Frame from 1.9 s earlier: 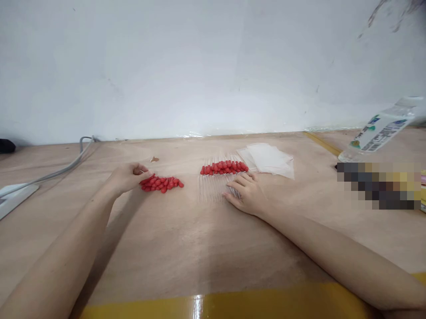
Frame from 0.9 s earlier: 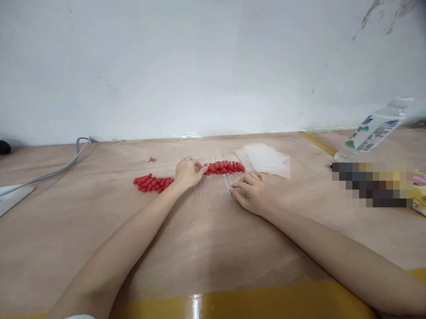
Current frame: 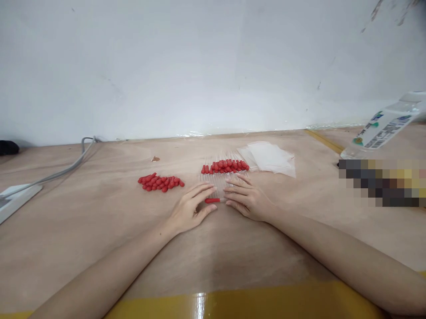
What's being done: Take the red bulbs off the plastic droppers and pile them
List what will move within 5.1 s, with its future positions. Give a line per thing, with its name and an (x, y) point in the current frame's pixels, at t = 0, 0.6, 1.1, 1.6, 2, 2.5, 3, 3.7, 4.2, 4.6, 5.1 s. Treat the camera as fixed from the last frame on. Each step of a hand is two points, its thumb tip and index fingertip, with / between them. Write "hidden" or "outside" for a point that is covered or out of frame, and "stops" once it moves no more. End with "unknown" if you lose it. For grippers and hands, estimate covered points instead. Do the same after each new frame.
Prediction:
red dropper bulb: (212, 201) (214, 206) (216, 211) (214, 215) (214, 212) (154, 162) (150, 176) hidden hidden hidden hidden
clear dropper tube: (224, 200) (221, 205) (222, 211) (223, 215) (224, 212) (238, 173) hidden hidden hidden hidden hidden
red dropper bulb: (207, 168) (207, 168) (207, 168) (207, 168) (207, 168) (207, 168) (207, 168) (207, 168) (207, 182) (207, 194) (216, 197)
left hand: (214, 206)/(218, 191) (217, 208)/(224, 204) (215, 214)/(223, 212) (215, 219)/(220, 216) (212, 214)/(217, 213) (155, 166)/(159, 161) (164, 175)/(159, 176) (198, 171)/(194, 173) (202, 163)/(197, 167) (206, 198)/(206, 196) (218, 199)/(221, 192)
right hand: (228, 202)/(223, 197) (227, 207)/(220, 204) (229, 213)/(221, 209) (238, 216)/(225, 212) (243, 215)/(227, 211) (248, 176)/(242, 172) (237, 185)/(237, 181) (236, 194)/(234, 180) (237, 189)/(236, 177) (230, 204)/(222, 183) (229, 197)/(219, 192)

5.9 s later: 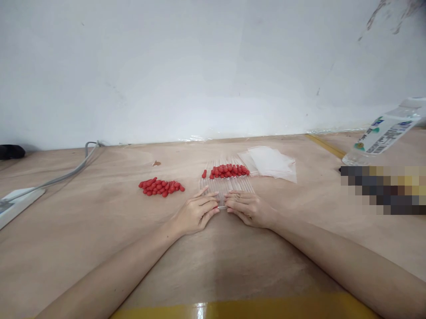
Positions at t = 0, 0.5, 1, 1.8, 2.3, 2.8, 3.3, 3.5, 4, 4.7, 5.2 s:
red dropper bulb: (218, 208) (214, 209) (162, 163) (159, 181) hidden hidden hidden hidden hidden hidden hidden
clear dropper tube: (223, 208) (224, 209) (237, 177) hidden hidden hidden hidden hidden hidden hidden hidden
red dropper bulb: (204, 175) (204, 175) (204, 175) (204, 175) (204, 175) (198, 168) (208, 202) (210, 201) (213, 204) (218, 209) (203, 205)
clear dropper tube: hidden hidden hidden hidden hidden (206, 164) (223, 202) (223, 201) (223, 204) (224, 210) (236, 191)
left hand: (215, 210)/(221, 209) (211, 210)/(216, 210) (162, 167)/(165, 160) (174, 182)/(167, 181) (197, 171)/(192, 171) (199, 168)/(196, 170) (211, 203)/(208, 203) (214, 204)/(214, 199) (217, 205)/(221, 201) (216, 212)/(221, 210) (206, 207)/(212, 205)
right hand: (230, 211)/(224, 210) (239, 209)/(230, 205) (243, 181)/(239, 179) (229, 200)/(231, 188) (240, 187)/(239, 184) (242, 186)/(239, 182) (229, 206)/(222, 197) (229, 203)/(222, 199) (227, 205)/(219, 199) (230, 211)/(225, 209) (246, 199)/(236, 195)

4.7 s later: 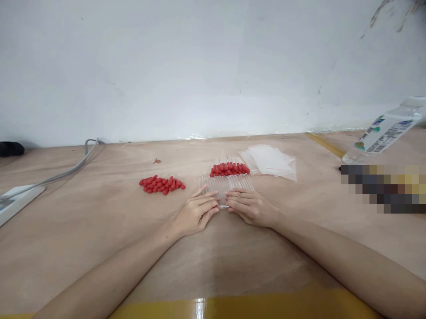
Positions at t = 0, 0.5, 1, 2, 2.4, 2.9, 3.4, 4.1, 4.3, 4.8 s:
red dropper bulb: (218, 206) (203, 202) (156, 159) (153, 175) hidden hidden hidden hidden hidden hidden
clear dropper tube: (224, 207) (236, 189) (244, 178) hidden hidden hidden hidden hidden hidden hidden
red dropper bulb: hidden hidden hidden hidden hidden (215, 167) (204, 191) (218, 203) (218, 204) (219, 207)
clear dropper tube: hidden hidden hidden hidden hidden hidden (220, 181) (224, 202) (224, 204) (224, 207)
left hand: (216, 210)/(221, 208) (207, 204)/(212, 203) (155, 163)/(155, 156) (169, 171)/(165, 179) (190, 172)/(189, 172) (219, 168)/(213, 169) (202, 196)/(200, 194) (221, 206)/(223, 199) (220, 205)/(223, 201) (217, 209)/(223, 208)
right hand: (231, 209)/(225, 206) (246, 197)/(236, 193) (248, 181)/(244, 178) (234, 200)/(235, 186) (241, 188)/(238, 177) (246, 182)/(243, 177) (238, 195)/(234, 174) (230, 204)/(224, 199) (228, 205)/(221, 197) (230, 210)/(225, 208)

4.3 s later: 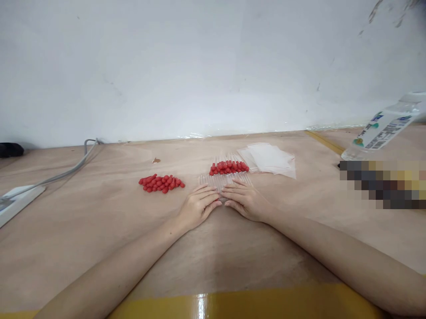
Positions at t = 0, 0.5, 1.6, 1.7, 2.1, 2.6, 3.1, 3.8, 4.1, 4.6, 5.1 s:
red dropper bulb: (217, 202) (218, 205) (139, 177) (140, 180) hidden hidden hidden hidden hidden hidden hidden
clear dropper tube: (223, 202) (223, 205) (243, 179) (243, 182) hidden hidden hidden hidden hidden hidden hidden
red dropper bulb: hidden hidden hidden hidden hidden (215, 166) (207, 180) (213, 199) (218, 201) (219, 205) (216, 207)
clear dropper tube: hidden hidden hidden hidden hidden hidden (218, 169) (225, 198) (223, 201) (223, 205) (224, 206)
left hand: (220, 203)/(222, 198) (216, 207)/(222, 206) (155, 171)/(146, 176) (153, 169)/(144, 176) (166, 162)/(163, 163) (222, 167)/(217, 166) (205, 185)/(204, 183) (219, 205)/(220, 190) (219, 203)/(223, 200) (218, 208)/(223, 204) (216, 211)/(221, 207)
right hand: (227, 203)/(221, 195) (229, 207)/(224, 206) (249, 182)/(245, 180) (247, 184)/(243, 179) (242, 188)/(243, 180) (246, 183)/(244, 180) (247, 184)/(243, 169) (231, 199)/(224, 194) (227, 205)/(220, 195) (229, 208)/(224, 205) (234, 210)/(225, 207)

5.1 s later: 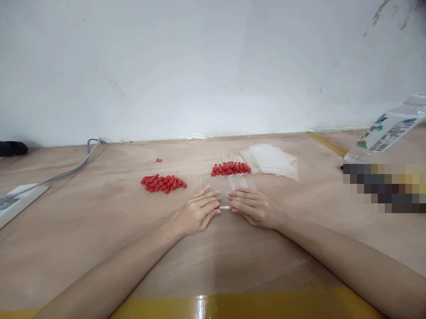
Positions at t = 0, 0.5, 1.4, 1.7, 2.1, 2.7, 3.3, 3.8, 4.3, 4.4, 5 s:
red dropper bulb: (218, 208) (181, 167) (144, 179) hidden hidden hidden hidden hidden hidden hidden hidden
clear dropper tube: (226, 207) (250, 175) hidden hidden hidden hidden hidden hidden hidden hidden hidden
red dropper bulb: hidden hidden hidden hidden (213, 170) (208, 165) (214, 193) (221, 201) (221, 206) (220, 206) (197, 185)
clear dropper tube: hidden hidden hidden hidden hidden (215, 155) (230, 195) (226, 201) (226, 206) (226, 206) (238, 182)
left hand: (218, 212)/(223, 208) (180, 171)/(182, 167) (152, 168)/(145, 172) (158, 160)/(152, 163) (217, 170)/(211, 170) (209, 165)/(205, 168) (208, 197)/(207, 197) (222, 205)/(226, 199) (220, 208)/(225, 205) (219, 209)/(225, 206) (197, 187)/(199, 185)
right hand: (236, 211)/(227, 207) (255, 179)/(250, 175) (247, 186)/(245, 182) (247, 185)/(245, 183) (247, 186)/(245, 184) (247, 185)/(244, 183) (236, 201)/(231, 183) (231, 202)/(225, 199) (230, 209)/(224, 207) (231, 209)/(225, 207) (247, 186)/(240, 181)

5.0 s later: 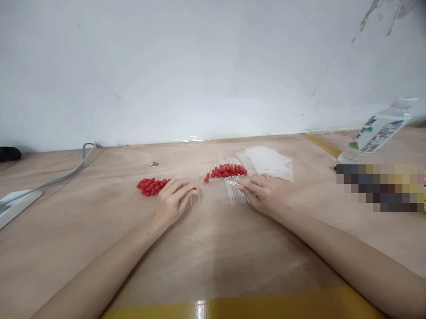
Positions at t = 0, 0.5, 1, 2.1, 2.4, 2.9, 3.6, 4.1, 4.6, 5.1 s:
red dropper bulb: (193, 189) (149, 163) (144, 179) hidden hidden hidden hidden hidden hidden hidden
red dropper bulb: (207, 178) (207, 178) (207, 178) (206, 173) (204, 185) (213, 204) (219, 210) (216, 215) (198, 197) (154, 165)
clear dropper tube: hidden hidden hidden hidden (215, 173) (224, 204) (222, 210) (223, 215) (244, 180) (247, 184)
left hand: (193, 190)/(195, 188) (152, 166)/(146, 157) (158, 179)/(153, 179) (208, 173)/(203, 177) (202, 187)/(197, 187) (209, 206)/(208, 202) (217, 213)/(223, 210) (215, 217)/(221, 216) (198, 199)/(200, 195) (152, 167)/(149, 160)
right hand: (242, 189)/(236, 184) (229, 188)/(226, 190) (218, 201)/(222, 191) (240, 185)/(239, 186) (240, 187)/(236, 171) (228, 205)/(222, 200) (226, 213)/(222, 212) (229, 217)/(224, 215) (252, 185)/(245, 181) (250, 184)/(247, 181)

